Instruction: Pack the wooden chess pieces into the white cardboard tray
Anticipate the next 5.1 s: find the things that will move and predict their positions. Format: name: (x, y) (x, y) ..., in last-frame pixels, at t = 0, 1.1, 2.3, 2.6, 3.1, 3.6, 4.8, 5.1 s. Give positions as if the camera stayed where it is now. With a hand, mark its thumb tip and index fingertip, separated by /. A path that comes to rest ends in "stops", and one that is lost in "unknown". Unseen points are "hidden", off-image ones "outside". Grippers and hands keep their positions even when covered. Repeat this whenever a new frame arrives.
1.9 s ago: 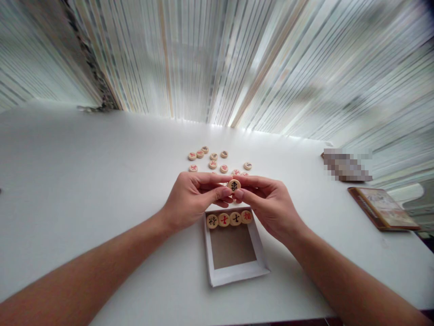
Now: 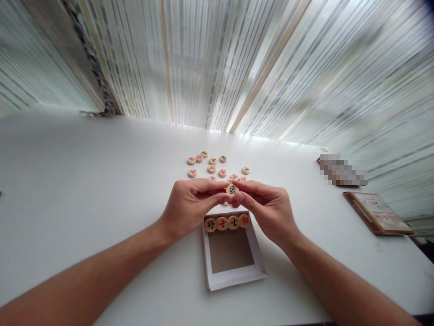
round wooden chess piece with black character: (231, 190) (232, 192) (236, 199) (234, 194) (232, 196) (222, 238) (211, 239) (211, 239)
left hand: (236, 199)/(235, 184) (238, 204)/(239, 183) (244, 212)/(247, 191) (238, 204)/(241, 187) (226, 196)/(231, 200) (214, 184)/(219, 181) (214, 188)/(223, 186) (215, 189)/(223, 187)
right hand: (233, 195)/(233, 183) (231, 195)/(231, 197) (228, 211)/(237, 205) (231, 200)/(232, 199) (228, 206)/(227, 193) (227, 243)/(219, 239) (214, 242)/(211, 250) (214, 243)/(213, 252)

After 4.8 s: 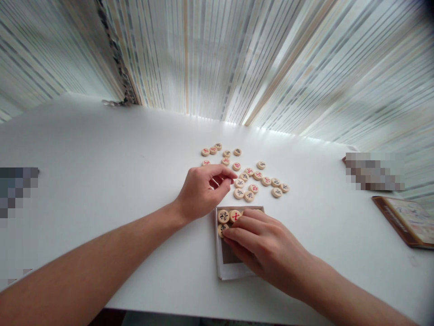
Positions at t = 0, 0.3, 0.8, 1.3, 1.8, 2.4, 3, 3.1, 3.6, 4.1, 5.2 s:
round wooden chess piece with black character: (237, 152) (237, 152) (237, 152) (237, 152) (237, 152) (250, 159) (248, 189) (250, 188) (249, 188) (251, 186) (256, 192)
left hand: (229, 181)/(238, 180) (229, 181)/(238, 180) (218, 160)/(222, 163) (207, 152)/(210, 155) (205, 155)/(210, 156) (217, 161)/(221, 163) (250, 190)/(247, 188) (253, 193)/(247, 189) (253, 193)/(249, 193) (254, 190)/(252, 179) (259, 202)/(261, 190)
right hand: (227, 234)/(223, 241) (228, 235)/(225, 244) (249, 203)/(251, 218) (277, 165)/(271, 170) (240, 154)/(242, 149) (244, 163)/(244, 160) (248, 196)/(246, 185) (251, 188)/(247, 182) (249, 195)/(248, 187) (250, 193)/(247, 181) (254, 197)/(254, 193)

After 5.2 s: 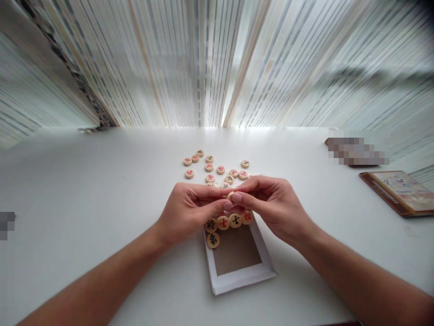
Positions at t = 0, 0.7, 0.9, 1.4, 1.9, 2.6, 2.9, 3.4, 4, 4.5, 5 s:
round wooden chess piece with black character: (232, 197) (230, 188) (229, 189) (230, 188) (232, 193) (233, 200) (233, 198) (231, 192) (234, 200) (224, 237) (217, 239)
left hand: (238, 206)/(240, 193) (235, 199)/(230, 186) (234, 194)/(232, 184) (234, 191)/(233, 181) (238, 208)/(238, 184) (240, 211)/(244, 194) (240, 211)/(242, 194) (234, 198)/(231, 191) (227, 200)/(232, 205) (208, 182)/(214, 177) (209, 184)/(217, 181)
right hand: (230, 202)/(233, 197) (232, 194)/(231, 183) (231, 194)/(232, 182) (228, 199)/(228, 182) (232, 188)/(240, 214) (228, 202)/(233, 211) (225, 210)/(226, 206) (226, 203)/(221, 194) (227, 216)/(224, 200) (223, 241)/(228, 237) (216, 248)/(222, 249)

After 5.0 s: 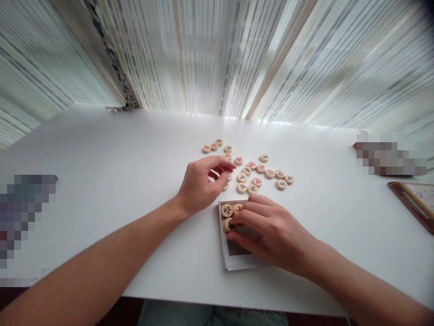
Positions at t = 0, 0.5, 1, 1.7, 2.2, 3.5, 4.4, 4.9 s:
left hand: (229, 172)/(236, 171) (227, 173)/(236, 171) (228, 173)/(236, 172) (227, 172)/(235, 170) (201, 147)/(205, 145) (201, 150)/(206, 150) (209, 159)/(209, 157) (211, 164)/(212, 158)
right hand: (230, 232)/(236, 233) (231, 232)/(234, 236) (233, 229)/(239, 240) (233, 230)/(240, 236) (288, 153)/(289, 164) (284, 143)/(279, 147) (285, 152)/(279, 159) (278, 156)/(274, 163)

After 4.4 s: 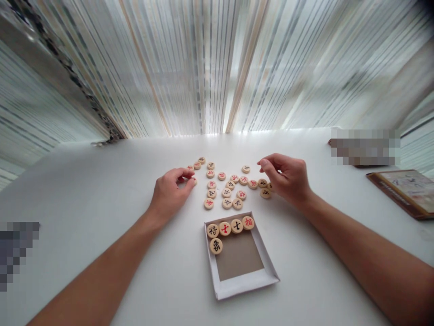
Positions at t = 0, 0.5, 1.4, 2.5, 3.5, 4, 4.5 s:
left hand: (194, 179)/(194, 175) (197, 183)/(197, 176) (197, 182)/(198, 175) (201, 184)/(198, 176) (198, 181)/(201, 179) (180, 170)/(182, 166) (195, 170)/(192, 161)
right hand: (263, 162)/(259, 169) (257, 166)/(256, 173) (257, 166)/(255, 172) (255, 165)/(255, 172) (272, 160)/(263, 156) (265, 158)/(256, 163) (253, 167)/(247, 173)

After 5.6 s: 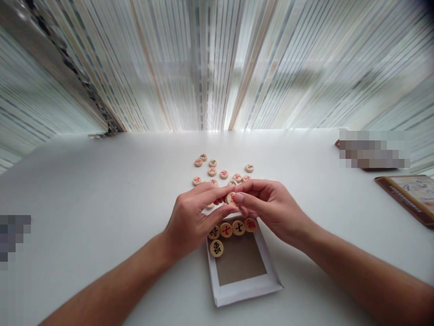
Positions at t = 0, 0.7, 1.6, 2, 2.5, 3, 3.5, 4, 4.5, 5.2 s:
left hand: (236, 208)/(237, 190) (231, 199)/(234, 194) (232, 200)/(236, 192) (234, 199)/(236, 192) (234, 197)/(236, 188) (235, 195)/(233, 184) (237, 194)/(238, 187) (240, 204)/(238, 189) (235, 210)/(246, 198) (237, 208)/(239, 191)
right hand: (229, 204)/(232, 199) (231, 206)/(233, 197) (231, 203)/(231, 193) (231, 202)/(231, 193) (232, 197)/(227, 188) (234, 190)/(229, 187) (232, 195)/(224, 186) (230, 210)/(223, 189) (230, 208)/(232, 205) (233, 198)/(232, 206)

